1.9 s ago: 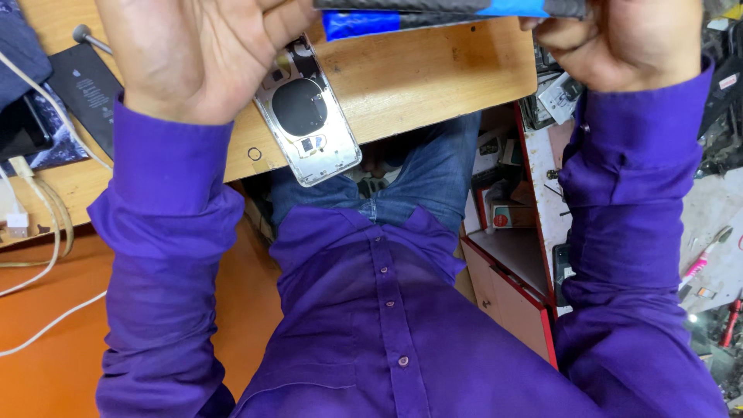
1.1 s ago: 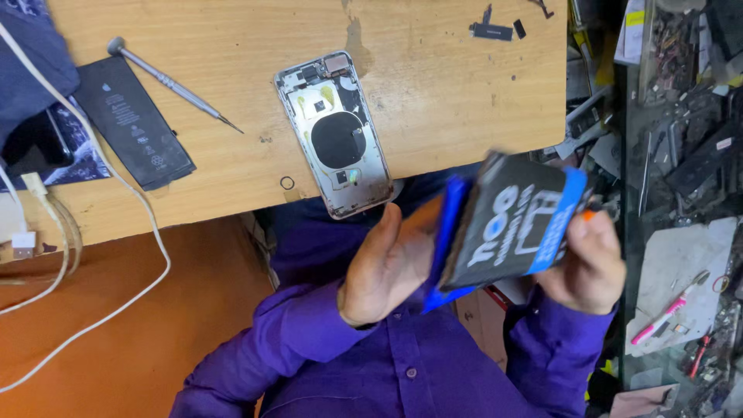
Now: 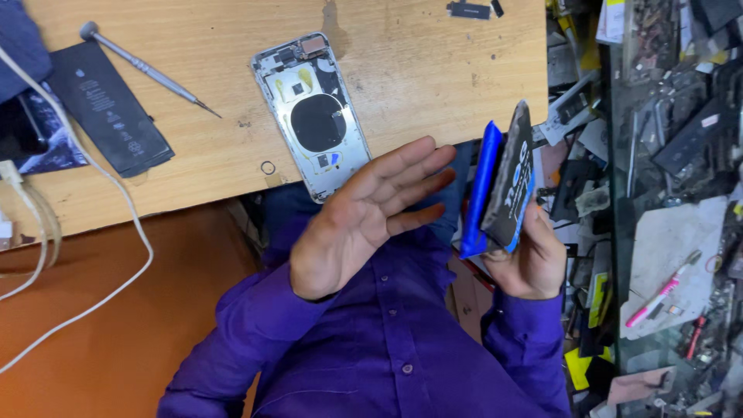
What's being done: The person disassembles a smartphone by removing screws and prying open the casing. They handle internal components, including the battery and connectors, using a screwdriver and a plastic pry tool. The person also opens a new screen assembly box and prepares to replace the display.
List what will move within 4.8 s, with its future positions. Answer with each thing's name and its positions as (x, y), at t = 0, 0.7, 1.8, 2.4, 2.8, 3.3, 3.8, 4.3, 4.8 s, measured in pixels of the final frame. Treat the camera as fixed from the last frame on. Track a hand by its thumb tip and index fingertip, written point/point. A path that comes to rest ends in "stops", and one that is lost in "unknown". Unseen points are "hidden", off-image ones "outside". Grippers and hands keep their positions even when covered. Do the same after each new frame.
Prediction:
black screen assembly pack with light blue band: (511, 183) (733, 196) (404, 183) (529, 258) (464, 302) (432, 312) (451, 238) (455, 254) (460, 247)
dark blue and black bubble screen pack: (482, 192) (675, 283) (308, 111) (196, 195) (217, 206) (377, 288) (443, 260) (477, 255) (480, 250)
left hand: (343, 203)/(421, 146) (522, 275)/(524, 154) (332, 145)/(402, 112) (224, 104)/(272, 84) (243, 132)/(294, 105) (378, 232)/(393, 173) (388, 285)/(369, 239) (428, 348)/(417, 282) (445, 331)/(431, 267)
right hand: (534, 208)/(503, 185) (522, 203)/(515, 196) (476, 200)/(473, 181) (503, 259)/(519, 227) (401, 251)/(421, 228) (436, 228)/(446, 227) (411, 272)/(418, 238) (442, 292)/(430, 264) (447, 260)/(433, 253)

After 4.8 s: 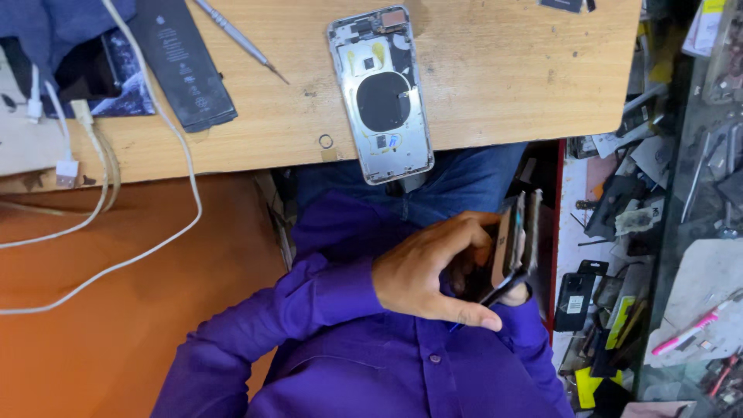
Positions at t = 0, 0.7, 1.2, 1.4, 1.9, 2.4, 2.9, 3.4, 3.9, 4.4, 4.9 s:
black screen assembly pack with light blue band: (511, 244) (545, 235) (647, 303) (642, 278) (619, 276) stops
dark blue and black bubble screen pack: (529, 250) (530, 284) (645, 296) (631, 275) (602, 268) stops
orange screwdriver: hidden (566, 269) hidden hidden hidden (741, 134) (676, 117) (657, 97) (495, 150) (487, 133) (543, 146)
left hand: (487, 330)/(478, 261) (465, 240)/(487, 242) (452, 288)/(460, 279) (452, 276)/(458, 263) (460, 292)/(462, 270) (429, 248)/(465, 205) (300, 100)/(295, 99) (321, 100)/(321, 95) (333, 100)/(330, 101) (335, 98)/(330, 100) (355, 124)/(332, 73)
right hand: (486, 254)/(470, 245) (564, 253)/(542, 233) (693, 310)/(668, 298) (672, 274)/(651, 294) (549, 231)/(536, 224) outside (657, 117)/(742, 101) (611, 119)/(611, 102) (441, 173)/(458, 146) (443, 153)/(450, 131) (526, 155)/(535, 125)

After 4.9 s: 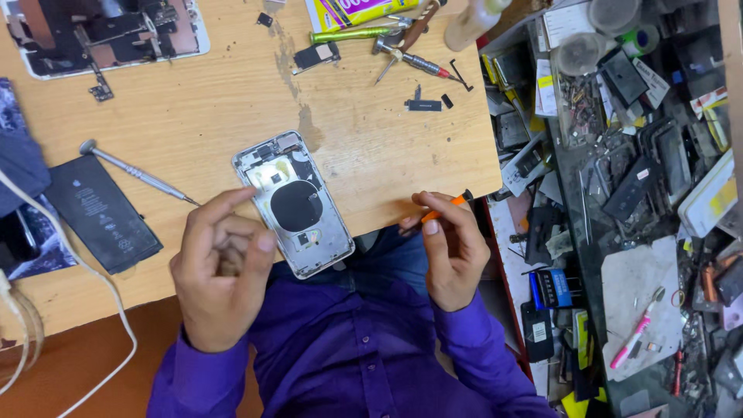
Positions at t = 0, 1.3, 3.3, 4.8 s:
orange screwdriver: (439, 211) (199, 245) (146, 212) (172, 220)
metal tweezers: (621, 220) (621, 220) (621, 220) (311, 93)
left hand: (273, 232)/(249, 192) (206, 221)/(195, 226) (171, 216)/(171, 210) (172, 192)/(162, 204)
right hand: (428, 220)/(429, 196) (126, 170)/(140, 158) (593, 268)/(603, 264) (281, 111)/(302, 92)

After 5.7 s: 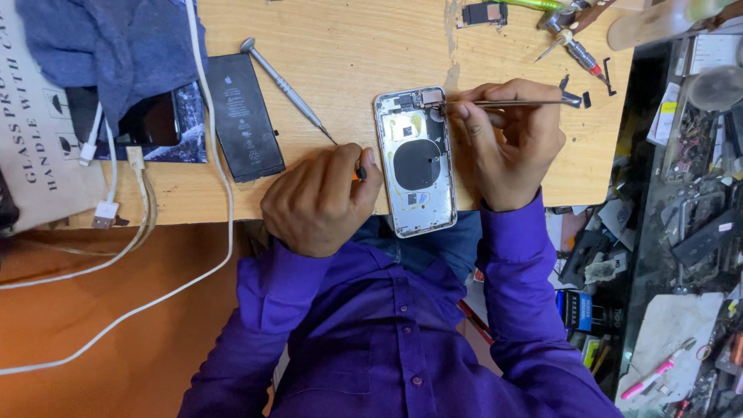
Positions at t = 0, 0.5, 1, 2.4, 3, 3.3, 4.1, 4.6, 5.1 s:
orange screwdriver: (358, 176) (359, 174) (363, 171) (364, 167) (365, 165) (365, 167) (309, 243) (373, 250) (334, 262)
metal tweezers: (505, 103) (513, 97) (518, 94) (517, 90) (529, 89) (559, 101) (282, 111) stops
left hand: (365, 147)/(353, 158) (366, 148)/(355, 161) (369, 149)/(356, 159) (370, 143)/(356, 154) (372, 140)/(357, 151) (377, 141)/(361, 148) (317, 247)/(317, 230) (373, 254)/(376, 232) (357, 260)/(343, 238)
right hand: (465, 102)/(498, 96) (470, 99)/(504, 91) (471, 98)/(506, 86) (470, 91)/(506, 84) (486, 88)/(524, 83) (482, 104)/(524, 83) (302, 138)/(310, 107) (405, 189)/(405, 168) (364, 158)/(359, 136)

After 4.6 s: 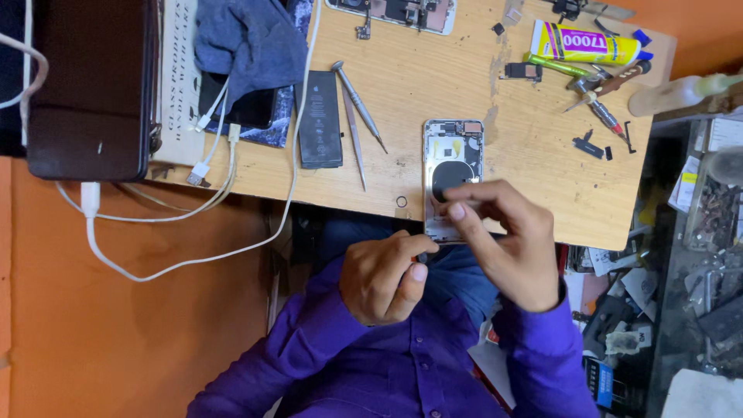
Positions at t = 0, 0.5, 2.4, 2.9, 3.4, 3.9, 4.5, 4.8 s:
orange screwdriver: (420, 258) (380, 269) (396, 248) (479, 254) (563, 145) (527, 99) (521, 100) (508, 109)
left hand: (420, 261)/(424, 242) (400, 270)/(389, 250) (405, 250)/(394, 219) (479, 263)/(475, 234) (474, 206)/(464, 169) (488, 184)/(469, 120) stops
right hand: (452, 208)/(454, 192) (432, 175)/(429, 158) unknown

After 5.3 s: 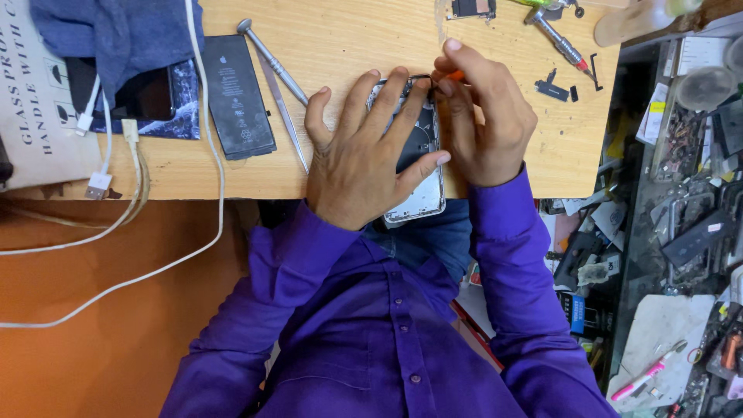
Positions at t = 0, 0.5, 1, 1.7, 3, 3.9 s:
orange screwdriver: (454, 77) (460, 72) (452, 78) (445, 75) (478, 69) (252, 83)
right hand: (446, 75)/(456, 40) (454, 71)/(461, 43) (443, 71)/(454, 46) (444, 79)/(444, 45) (446, 76)/(495, 32) (475, 126)/(477, 121)

